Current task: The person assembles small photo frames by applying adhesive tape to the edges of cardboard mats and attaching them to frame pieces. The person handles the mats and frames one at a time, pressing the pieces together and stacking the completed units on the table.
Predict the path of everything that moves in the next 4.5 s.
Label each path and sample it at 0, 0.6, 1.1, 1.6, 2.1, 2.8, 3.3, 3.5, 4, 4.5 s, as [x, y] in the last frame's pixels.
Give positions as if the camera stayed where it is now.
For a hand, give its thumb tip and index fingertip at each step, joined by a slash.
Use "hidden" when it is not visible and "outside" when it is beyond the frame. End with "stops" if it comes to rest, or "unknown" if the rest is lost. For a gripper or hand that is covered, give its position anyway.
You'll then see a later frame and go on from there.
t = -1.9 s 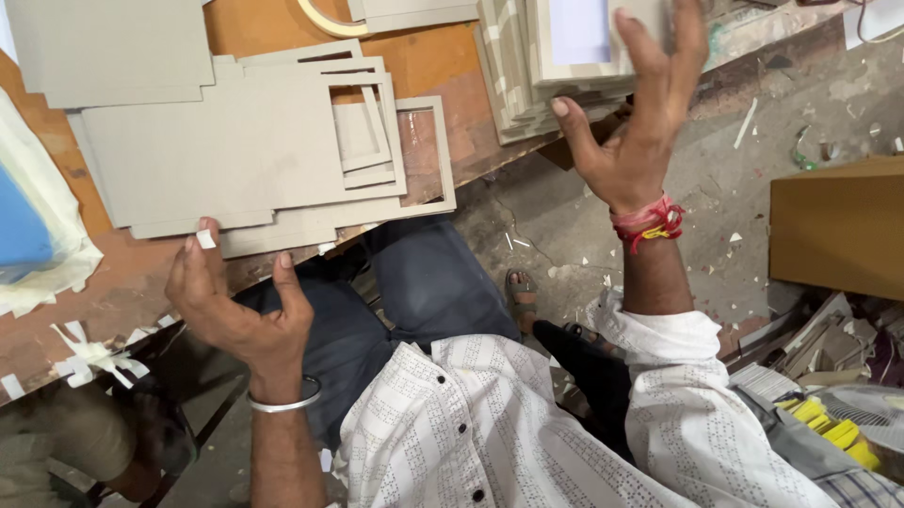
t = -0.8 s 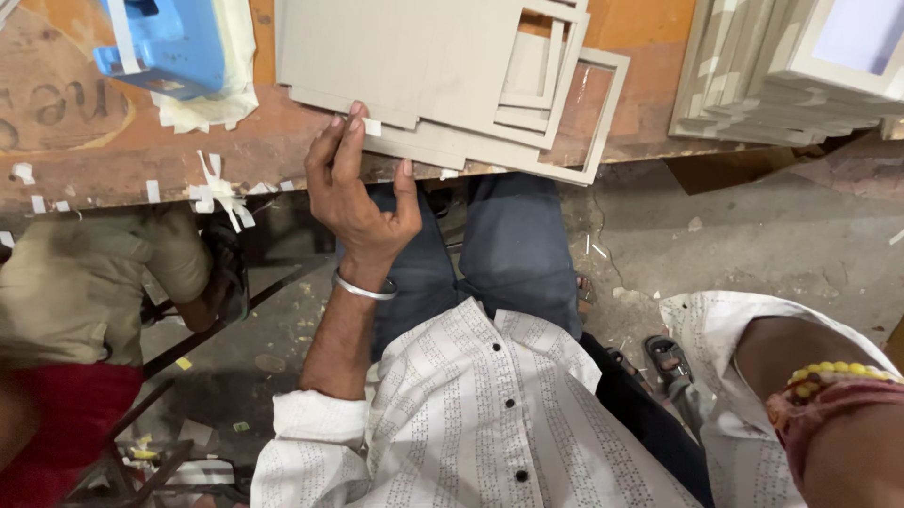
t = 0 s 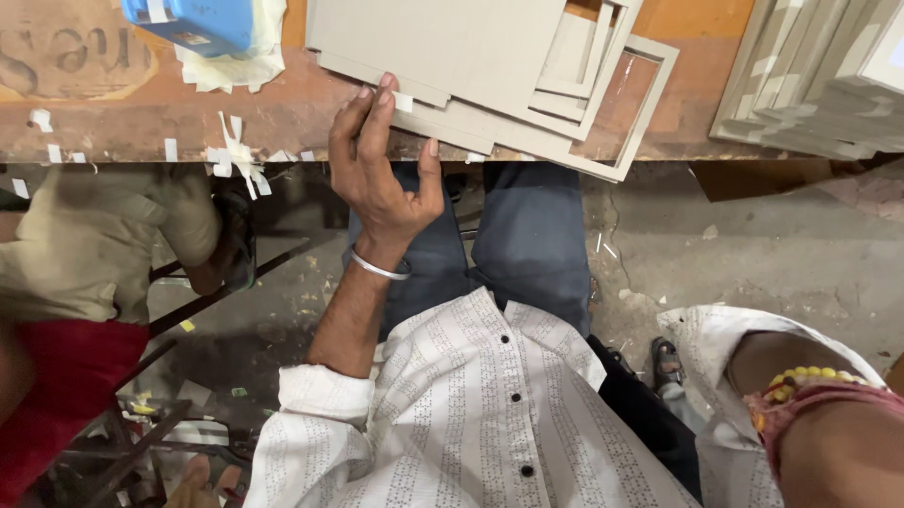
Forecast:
grey cardboard frame blank with window and white inside: [452, 35] [452, 35] [449, 43] [432, 98] [500, 235] [548, 360] [574, 264] [562, 261] [545, 299] [635, 214]
strip of white tape: [403, 102] [400, 104] [407, 132] [308, 137] [355, 168] [501, 229] [446, 152] [504, 156] [525, 185] [388, 311]
left hand: [426, 141]/[388, 104] [423, 140]/[380, 104] [428, 148]/[397, 120] [390, 165]/[296, 137] [450, 230]/[346, 169] [459, 334]/[509, 237] [434, 247]/[440, 149] [501, 245]/[480, 145] [524, 322]/[509, 189] [500, 294]/[503, 292]
right hand: [699, 280]/[888, 285] [567, 233]/[675, 213] [538, 142]/[556, 117] [486, 235]/[493, 238] [593, 206]/[614, 172] [646, 368]/[630, 349] [662, 226]/[644, 221] [610, 222]/[597, 214] [550, 222]/[552, 212] [510, 353]/[529, 226]

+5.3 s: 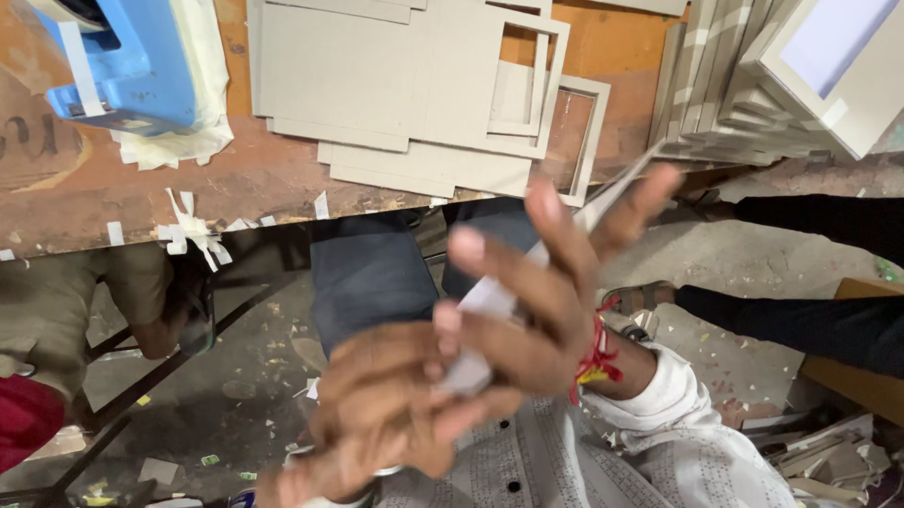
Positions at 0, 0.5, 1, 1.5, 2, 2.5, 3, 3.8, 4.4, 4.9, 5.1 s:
grey cardboard frame blank with window and white inside: [544, 254] [435, 166] [471, 114] [469, 101] [467, 106] [466, 99] [490, 109] [527, 114] [524, 128] [514, 121] [503, 115]
strip of white tape: [353, 260] [345, 218] [389, 175] [450, 257] [452, 235] [451, 225] [481, 224] hidden hidden hidden hidden
left hand: [474, 424]/[410, 392] [417, 249]/[336, 233] [450, 222]/[369, 174] [441, 260]/[432, 262] [451, 243]/[447, 261] [455, 226]/[422, 251] [465, 240]/[440, 223] [417, 222]/[384, 191] [480, 217]/[463, 199] [484, 219]/[469, 199] [468, 219]/[456, 197]
right hand: [458, 453]/[436, 303] [388, 265]/[383, 213] [432, 233]/[436, 202] [437, 223]/[433, 197] [441, 215]/[425, 202] [455, 236]/[425, 198] [451, 217]/[466, 175] [487, 233]/[495, 237] [474, 217]/[466, 192] [475, 242]/[511, 216] [460, 235]/[478, 224]

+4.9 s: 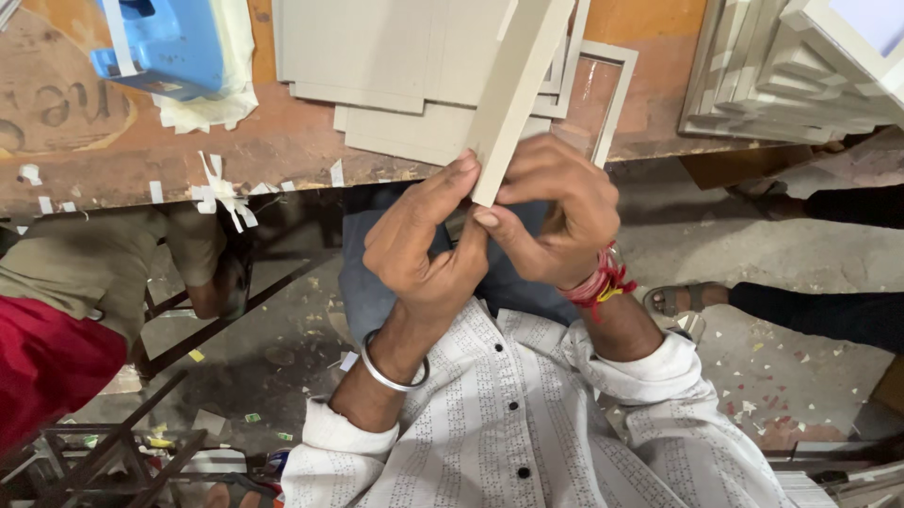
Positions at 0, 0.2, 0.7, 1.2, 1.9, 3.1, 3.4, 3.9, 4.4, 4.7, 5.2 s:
grey cardboard frame blank with window and white inside: [517, 82] [507, 76] [524, 43] [514, 15] [511, 0] [495, 40] [503, 42] [500, 45] [497, 61] [504, 39] [495, 36]
short piece of white tape: hidden hidden hidden hidden hidden [418, 159] [442, 207] [467, 185] [476, 196] [484, 185] [482, 173]
strip of white tape: hidden hidden hidden hidden [113, 96] [344, 156] [364, 172] [404, 160] [415, 129] [379, 164] [420, 139]
left hand: [487, 187]/[469, 162] [472, 186]/[456, 161] [137, 127]/[97, 110] [164, 102]/[169, 122] [176, 87]/[100, 94] [454, 187]/[339, 142] [446, 208]/[360, 164] [468, 197]/[397, 156] [465, 170]/[410, 126] [444, 197]/[373, 159] [477, 171]/[409, 131]
right hand: [473, 206]/[509, 181] [461, 201]/[477, 189] [471, 187]/[483, 178] [486, 185]/[497, 168] [498, 176]/[510, 164] [470, 191]/[473, 170] [475, 188]/[475, 166] [476, 192]/[476, 168] [461, 203]/[480, 167] [482, 179]/[492, 151] [487, 170]/[502, 132]

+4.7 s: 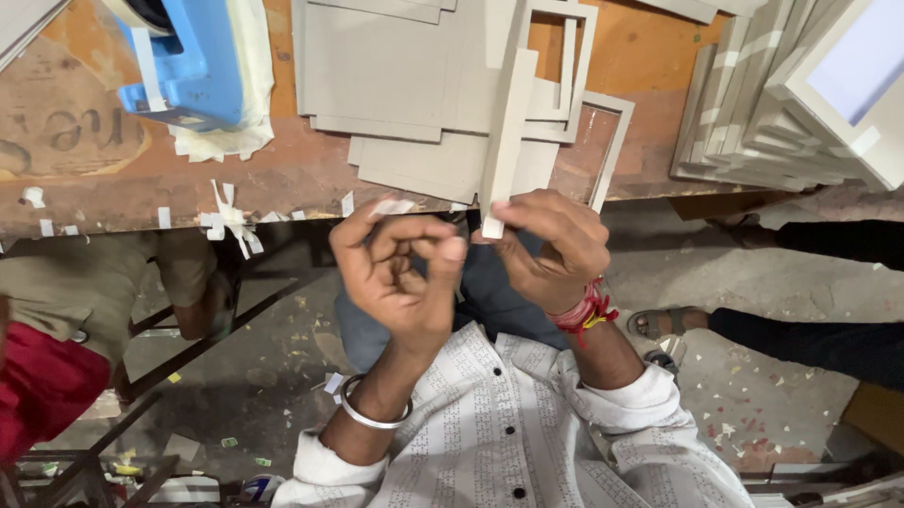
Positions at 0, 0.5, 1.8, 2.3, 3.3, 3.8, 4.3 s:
grey cardboard frame blank with window and white inside: [514, 99] [507, 97] [366, 109] [453, 80] [570, 158] [504, 206] [487, 210]
pile of flat grey cardboard blanks: [441, 87] [441, 87] [495, 98] [393, 121] stops
strip of white tape: [394, 207] [436, 188] [283, 217] [342, 179] [442, 187] [392, 174] [369, 179]
left hand: [454, 238]/[388, 202] [488, 218]/[426, 180] [345, 228]/[286, 213] [396, 204]/[340, 180] [458, 223]/[431, 181] [441, 225]/[384, 174] [416, 216]/[364, 177]
right hand: [488, 222]/[501, 199] [493, 213]/[511, 182] [518, 151]/[518, 123] [536, 237]/[571, 195] [596, 236]/[604, 171] [557, 187]/[566, 162] [529, 185]/[537, 153]

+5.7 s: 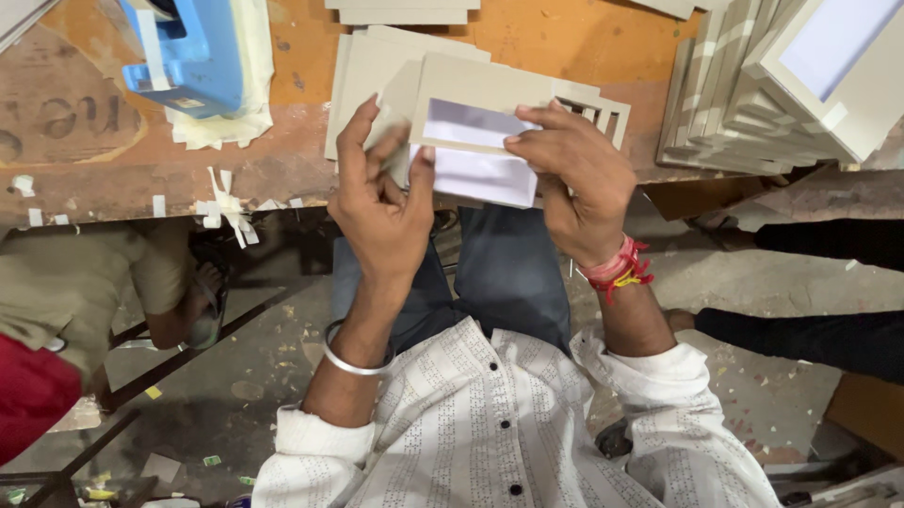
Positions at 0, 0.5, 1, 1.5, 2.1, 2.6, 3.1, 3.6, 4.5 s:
grey cardboard frame blank with window and white inside: [487, 130] [476, 131] [481, 126] [478, 125] [483, 129] [481, 130] [493, 150] [478, 237] [417, 102]
strip of white tape: [380, 103] [365, 150] [369, 148] [365, 147] [427, 199] [451, 189] [441, 209] [447, 292] [364, 113]
left hand: [422, 159]/[372, 105] [418, 186]/[359, 143] [420, 185]/[360, 143] [421, 184]/[359, 145] [427, 207]/[427, 213] [449, 194]/[448, 209] [443, 211]/[441, 239] [456, 267]/[449, 249] [410, 168]/[365, 125]
right hand: [534, 155]/[516, 146] [492, 208]/[491, 192] [484, 202]/[478, 186] [480, 201]/[477, 191] [483, 201]/[484, 199] [486, 202]/[479, 195] [489, 226]/[487, 223] [481, 328]/[499, 311] [475, 250]/[482, 224]

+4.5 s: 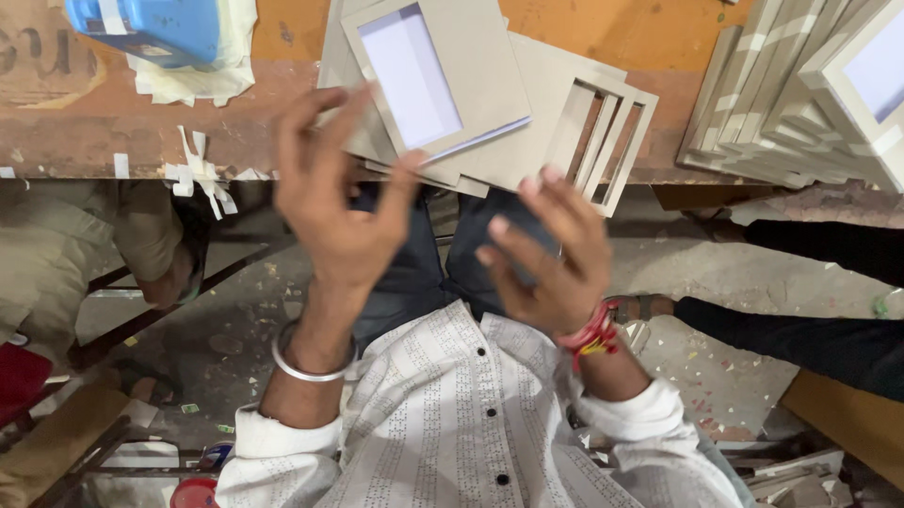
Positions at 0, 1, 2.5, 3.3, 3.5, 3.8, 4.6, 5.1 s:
grey cardboard frame blank with window and white inside: [435, 68] [500, 113] [502, 113] [494, 120] [493, 118] [492, 124] [499, 145] [512, 245]
strip of white tape: [370, 75] [453, 79] [451, 71] [443, 80] [446, 79] [441, 86] [434, 104] [451, 178]
short piece of white tape: hidden hidden hidden hidden [176, 114] [438, 226] [480, 217] [540, 323]
strip of white tape: hidden hidden hidden hidden [69, 115] [381, 189] [391, 167] [354, 216]
left hand: [418, 146]/[371, 90] [428, 173]/[449, 149] outside/[92, 2] [110, 48]/outside [174, 124]/[12, 121] [432, 215]/[375, 189] [474, 213]/[380, 160] [466, 261]/[338, 210]
right hand: [481, 243]/[496, 219] [500, 194]/[514, 108] [512, 199]/[510, 105] [510, 203]/[508, 113] [505, 201]/[505, 113] [505, 208]/[507, 119] [503, 236]/[506, 137] [538, 342]/[516, 220]

